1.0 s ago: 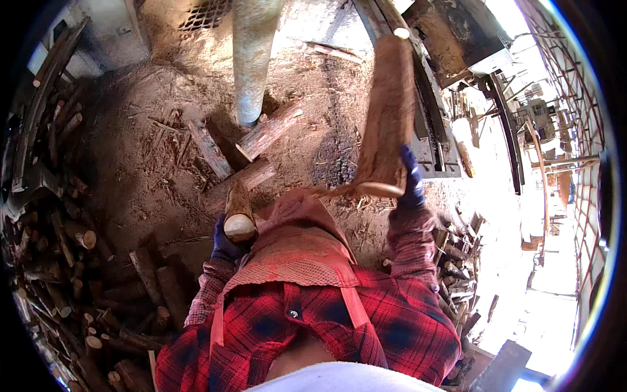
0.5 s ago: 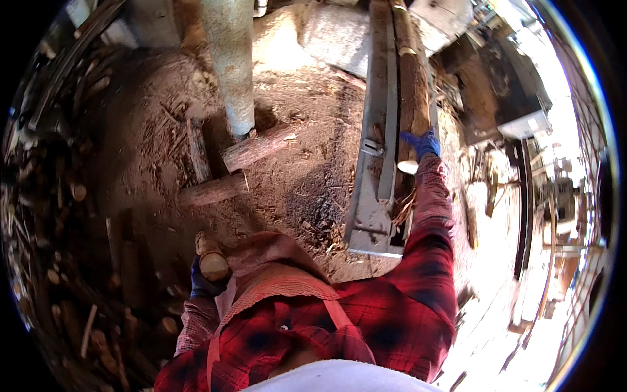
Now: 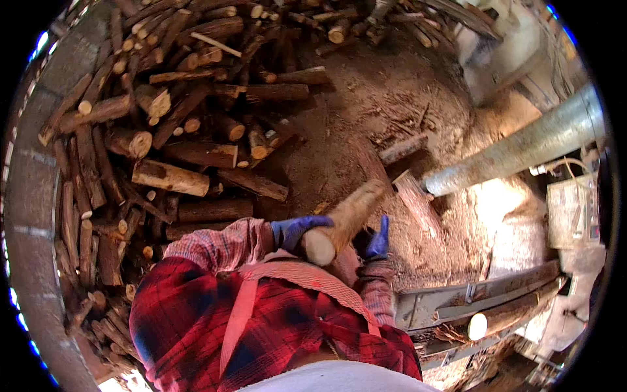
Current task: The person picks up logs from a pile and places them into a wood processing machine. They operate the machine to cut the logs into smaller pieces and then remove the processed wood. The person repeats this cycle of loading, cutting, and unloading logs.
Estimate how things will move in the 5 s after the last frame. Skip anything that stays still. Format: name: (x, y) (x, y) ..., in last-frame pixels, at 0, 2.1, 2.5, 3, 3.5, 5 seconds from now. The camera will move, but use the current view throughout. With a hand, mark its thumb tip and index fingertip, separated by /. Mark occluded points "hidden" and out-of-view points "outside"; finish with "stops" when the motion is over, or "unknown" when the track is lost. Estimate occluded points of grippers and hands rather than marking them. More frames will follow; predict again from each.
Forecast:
tan log with pale cut end: (345, 220) hidden hidden hidden hidden (544, 271)
left hand: (332, 223)/(337, 238) (250, 185)/(249, 188) (267, 118)/(265, 120) (238, 72)/(227, 75) (248, 72)/(238, 71) (363, 126)/(367, 134)
right hand: (386, 222)/(380, 214) (302, 123)/(311, 109) (295, 85)/(301, 81) (249, 90)/(252, 92) (256, 81)/(255, 86) (437, 215)/(443, 224)

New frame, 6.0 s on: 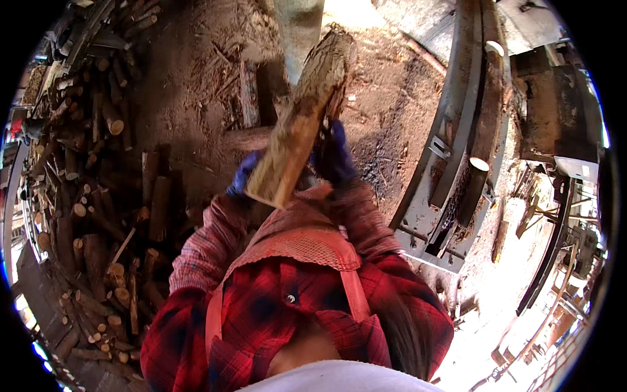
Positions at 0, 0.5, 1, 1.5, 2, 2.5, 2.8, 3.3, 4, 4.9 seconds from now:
rough log with peeling bark: (303, 116) (326, 113) (506, 154) (466, 167) hidden hidden hidden hidden hidden hidden
straight light-brown bark log: hidden hidden hidden hidden hidden (113, 206) (113, 206) (113, 206) hidden (127, 204)
long reddish bark log: hidden hidden hidden hidden hidden (106, 227) (106, 227) (106, 227) hidden (112, 209)
left hand: (269, 159)/(283, 148) (299, 111)/(305, 105) (486, 185)/(487, 158) (288, 195)/(288, 197) (252, 224)/(251, 219) (179, 253)/(185, 252) (161, 244)/(166, 242) (129, 250)/(130, 250) (76, 215)/(77, 214) (134, 213)/(132, 221)
right hand: (336, 123)/(317, 116) (314, 194)/(332, 162) (462, 247)/(497, 233) (460, 185)/(482, 175) (248, 161)/(250, 136) (175, 214)/(175, 194) (154, 199)/(155, 182) (142, 176)/(144, 173) (122, 202)/(127, 196) (132, 201)/(128, 196)

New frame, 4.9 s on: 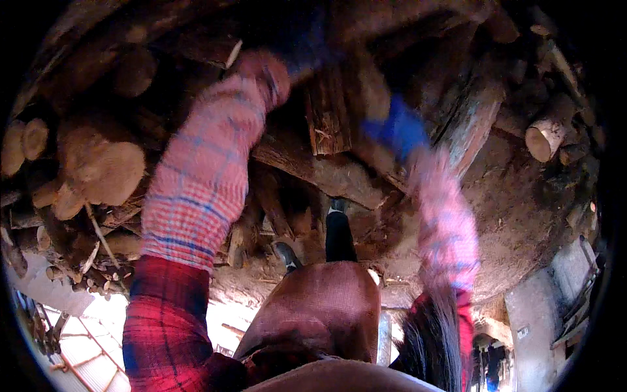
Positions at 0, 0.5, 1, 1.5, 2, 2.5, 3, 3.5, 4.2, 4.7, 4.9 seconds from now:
straight light-brown bark log: (374, 93) (377, 294) outside outside outside outside stops
long reddish bark log: (392, 22) (308, 334) (290, 343) (321, 367) outside outside outside outside outside hidden hidden
left hand: (339, 90)/(318, 51) (315, 320)/(321, 283) (287, 363)/(303, 349) (314, 383)/(322, 376) outside outside outside outside outside outside outside
right hand: (377, 114)/(397, 86) (362, 341)/(366, 327) outside outside outside outside outside outside outside outside outside

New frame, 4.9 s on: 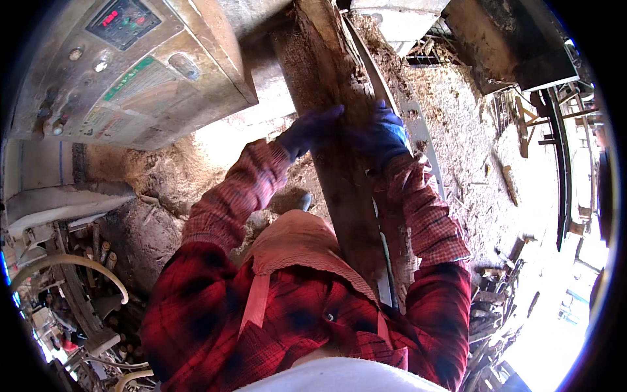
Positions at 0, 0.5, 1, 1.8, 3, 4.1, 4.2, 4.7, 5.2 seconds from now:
rough log with peeling bark: (338, 73) (366, 46) (332, 12) hidden hidden hidden hidden hidden hidden
straight light-brown bark log: (395, 240) (395, 240) (395, 240) (395, 240) (372, 94) (400, 281) (400, 281) hidden hidden
long reddish bark log: hidden hidden hidden hidden hidden (411, 330) (411, 331) (399, 286) outside
left hand: (337, 112)/(343, 114) (370, 78)/(381, 84) (331, 19)/(341, 23) (356, 179)/(359, 173) (296, 177)/(302, 162) (358, 302)/(365, 293) (364, 331)/(372, 322) (312, 349)/(310, 341) (302, 385)/(301, 379)
right hand: (357, 124)/(378, 110) (373, 94)/(395, 76) (329, 24)/(352, 18) (417, 250)/(447, 214) (381, 166)/(409, 136) (402, 350)/(429, 335) (403, 349)/(430, 335) (395, 278)/(430, 251) outside

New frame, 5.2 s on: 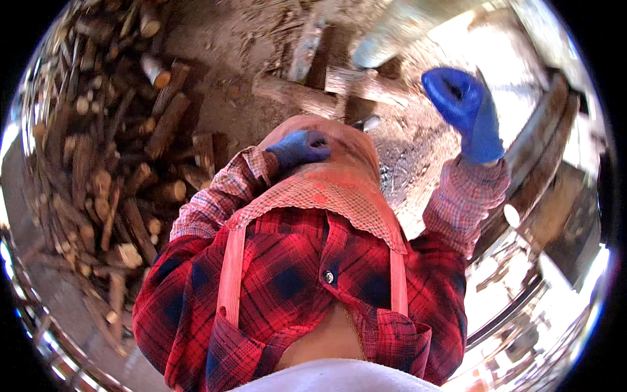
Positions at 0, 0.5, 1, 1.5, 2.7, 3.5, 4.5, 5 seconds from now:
thick pale bark log: hidden hidden hidden hidden (138, 90) (422, 128) (527, 219) (518, 230)
slim brown log with knot: hidden hidden hidden hidden (128, 114) (265, 75) (368, 126) (419, 127)
left hand: (329, 153)/(330, 147) (249, 132)/(252, 131) (185, 124)/(189, 122) (145, 145)/(148, 153) (129, 117)/(137, 115) (259, 76)/(264, 89) (369, 125)/(364, 139) (365, 147)/(380, 127)
right hand: (428, 83)/(429, 79) (293, 75)/(306, 66) (182, 100)/(189, 87) (149, 84)/(147, 73) (142, 87)/(147, 95) (381, 169)/(393, 156) (498, 226)/(518, 244) (407, 141)/(389, 120)

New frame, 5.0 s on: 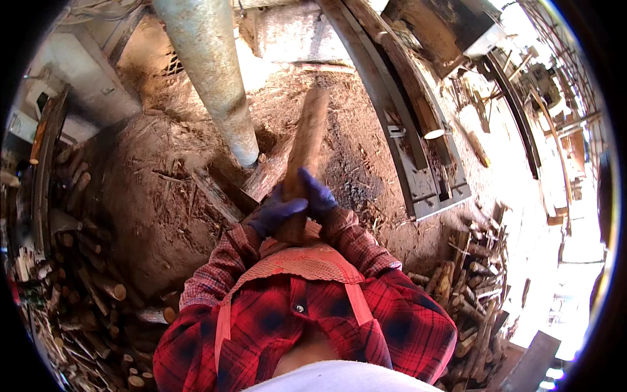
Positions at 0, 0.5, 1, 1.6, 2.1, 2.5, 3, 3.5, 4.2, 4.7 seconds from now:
slim brown log with knot: (305, 157) (388, 41) (366, 23) (363, 5) outside (388, 68) (399, 72) (449, 92) (467, 138) (468, 152)
left hand: (302, 203)/(295, 184) (384, 81)/(367, 42) (369, 28)/(366, 33) (363, 4)/outside outside (371, 98)/(361, 75) (373, 75)/(377, 78) outside outside (294, 36)/(296, 40)
right hand: (310, 171)/(293, 175) (390, 91)/(397, 73) (372, 127)/(370, 115) (363, 124)/(368, 107) (379, 127)/(380, 113) (393, 117)/(394, 104) (402, 96)/(398, 91) (423, 89)/(437, 90) (464, 128)/(472, 131) (444, 160)/(466, 174)

